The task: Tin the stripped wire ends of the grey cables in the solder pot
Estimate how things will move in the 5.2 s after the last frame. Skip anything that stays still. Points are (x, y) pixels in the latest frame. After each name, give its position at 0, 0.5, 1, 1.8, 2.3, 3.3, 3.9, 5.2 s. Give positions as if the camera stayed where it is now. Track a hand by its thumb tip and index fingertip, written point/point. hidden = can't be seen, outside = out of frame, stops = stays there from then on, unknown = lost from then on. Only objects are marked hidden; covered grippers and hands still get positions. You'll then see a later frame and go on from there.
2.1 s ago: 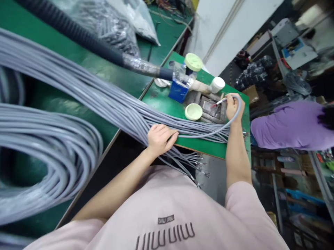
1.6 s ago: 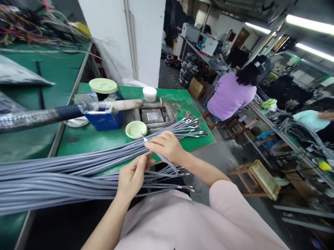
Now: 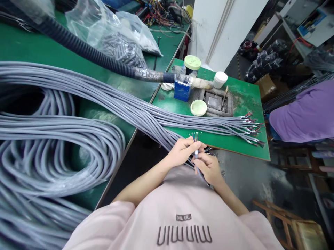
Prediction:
grey cable with stripped wire ends: (199, 172) (200, 175) (201, 176) (206, 178) hidden hidden hidden hidden
grey cable with stripped wire ends: hidden hidden hidden hidden (207, 165) (231, 160) (216, 153) (224, 166)
left hand: (202, 142)/(204, 152) (203, 143)/(207, 151) (204, 144)/(207, 152) (209, 148)/(211, 155) (198, 133)/(199, 128) (206, 143)/(206, 140) (210, 135)/(208, 134) (221, 149)/(216, 150)
right hand: (194, 160)/(193, 165) (196, 161)/(193, 165) (196, 162)/(194, 166) (203, 165)/(199, 169) (224, 177)/(222, 180) (235, 147)/(227, 145) (212, 155)/(207, 156) (222, 151)/(217, 146)

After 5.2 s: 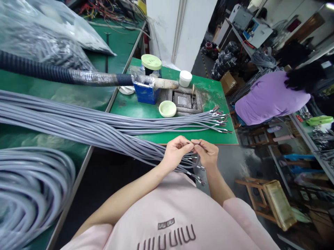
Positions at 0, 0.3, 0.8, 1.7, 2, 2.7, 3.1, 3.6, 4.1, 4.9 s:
grey cable with stripped wire ends: (199, 160) (198, 160) (196, 161) (199, 140) (196, 133) (196, 132) (202, 123) (202, 122) (202, 122) (202, 135)
left hand: (193, 145)/(190, 147) (191, 147)/(187, 148) (189, 150)/(184, 153) (156, 128)/(154, 135) (161, 131)/(159, 135) (161, 132)/(159, 136) stops
right hand: (195, 146)/(191, 143) (195, 148)/(190, 148) (192, 148)/(189, 148) (188, 114)/(190, 121) (173, 105)/(179, 110) (168, 107)/(172, 109) (186, 96)/(190, 100) (189, 98)/(192, 101) (189, 98)/(191, 101) (188, 108)/(194, 115)

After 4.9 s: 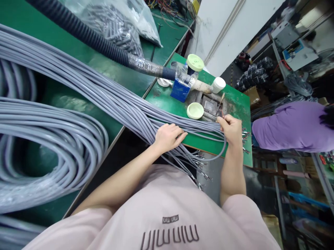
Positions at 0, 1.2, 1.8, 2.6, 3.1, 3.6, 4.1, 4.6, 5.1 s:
grey cable with stripped wire ends: (224, 149) (215, 167) (209, 176) (201, 181) (197, 183) (194, 189) (200, 180) (201, 177) (202, 178)
left hand: (186, 135)/(182, 136) (216, 149)/(218, 151) (212, 162)/(213, 164) (204, 166)/(206, 172) (207, 170)/(205, 178) (203, 176)/(201, 184) (213, 168)/(208, 170) (210, 164)/(206, 166) (211, 168)/(208, 168)
right hand: (218, 118)/(221, 126) (217, 151)/(215, 142) (216, 147)/(214, 150) (214, 150)/(210, 151) (214, 145)/(207, 147) (223, 146)/(220, 153) (206, 148)/(204, 152) (205, 150)/(207, 154) (216, 148)/(211, 149)

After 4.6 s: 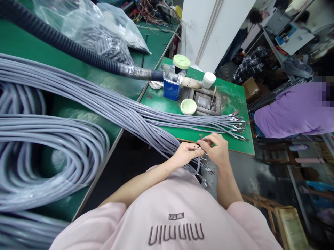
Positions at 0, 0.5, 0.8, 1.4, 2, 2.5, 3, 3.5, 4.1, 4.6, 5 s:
grey cable with stripped wire ends: (199, 165) (199, 166) (200, 170) (200, 170) (199, 175) (194, 176) (193, 175) (191, 177) (192, 183) (194, 164) (193, 155)
left hand: (206, 152)/(203, 155) (206, 155)/(205, 157) (207, 159)/(206, 160) (203, 158)/(201, 160) (199, 164)/(198, 161) (193, 163)/(191, 159) (192, 164)/(191, 159) (195, 163)/(192, 161) (199, 168)/(194, 170) (199, 151)/(198, 152) (194, 138)/(195, 141)
right hand: (199, 140)/(203, 144) (209, 136)/(205, 139) (205, 142)/(203, 143) (207, 142)/(204, 146) (210, 149)/(208, 153) (203, 151)/(203, 153) (202, 148)/(202, 151) (204, 150)/(201, 149) (201, 164)/(193, 160) (201, 143)/(198, 145) (197, 149)/(194, 142)

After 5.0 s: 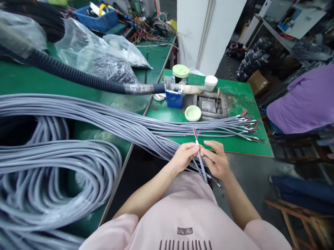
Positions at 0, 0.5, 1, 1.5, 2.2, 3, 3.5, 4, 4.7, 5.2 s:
grey cable with stripped wire ends: (202, 165) (230, 130) (216, 123) (226, 113) (224, 108) (215, 162) (208, 171) (209, 173) (206, 170) (199, 169)
left hand: (200, 147)/(202, 150) (186, 139)/(188, 137) (185, 138)/(187, 136) (183, 138)/(184, 135) (182, 139)/(183, 133) (195, 141)/(201, 141) (201, 151)/(207, 152) (203, 153)/(207, 154) (194, 143)/(193, 151) (195, 143)/(191, 144)
right hand: (206, 158)/(201, 151) (212, 111)/(207, 108) (195, 104)/(194, 106) (207, 95)/(206, 97) (213, 92)/(213, 94) (207, 152)/(201, 147) (208, 167)/(201, 165) (204, 162)/(200, 173) (201, 160)/(198, 170) (194, 158)/(192, 168)

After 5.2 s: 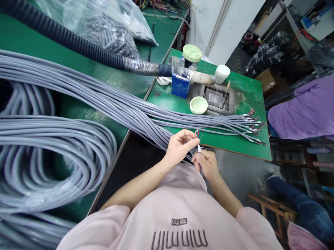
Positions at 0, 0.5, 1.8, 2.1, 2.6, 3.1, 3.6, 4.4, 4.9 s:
grey cable with stripped wire ends: (201, 167) (206, 166) (230, 127) (229, 126) (234, 132) (225, 169) (223, 177) (218, 157) (221, 156)
left hand: (200, 139)/(195, 139) (194, 138)/(193, 140) (196, 139)/(196, 139) (196, 140)/(196, 139) (195, 140)/(196, 139) (205, 140)/(204, 141) (217, 152)/(216, 150) (211, 148)/(208, 146) (212, 148)/(210, 144)
right hand: (196, 153)/(193, 163) (199, 143)/(195, 147) (222, 98)/(224, 101) (221, 99)/(222, 102) (224, 100)/(224, 104) (219, 148)/(222, 133) (214, 161)/(216, 140) (209, 154)/(213, 143) (216, 148)/(213, 145)

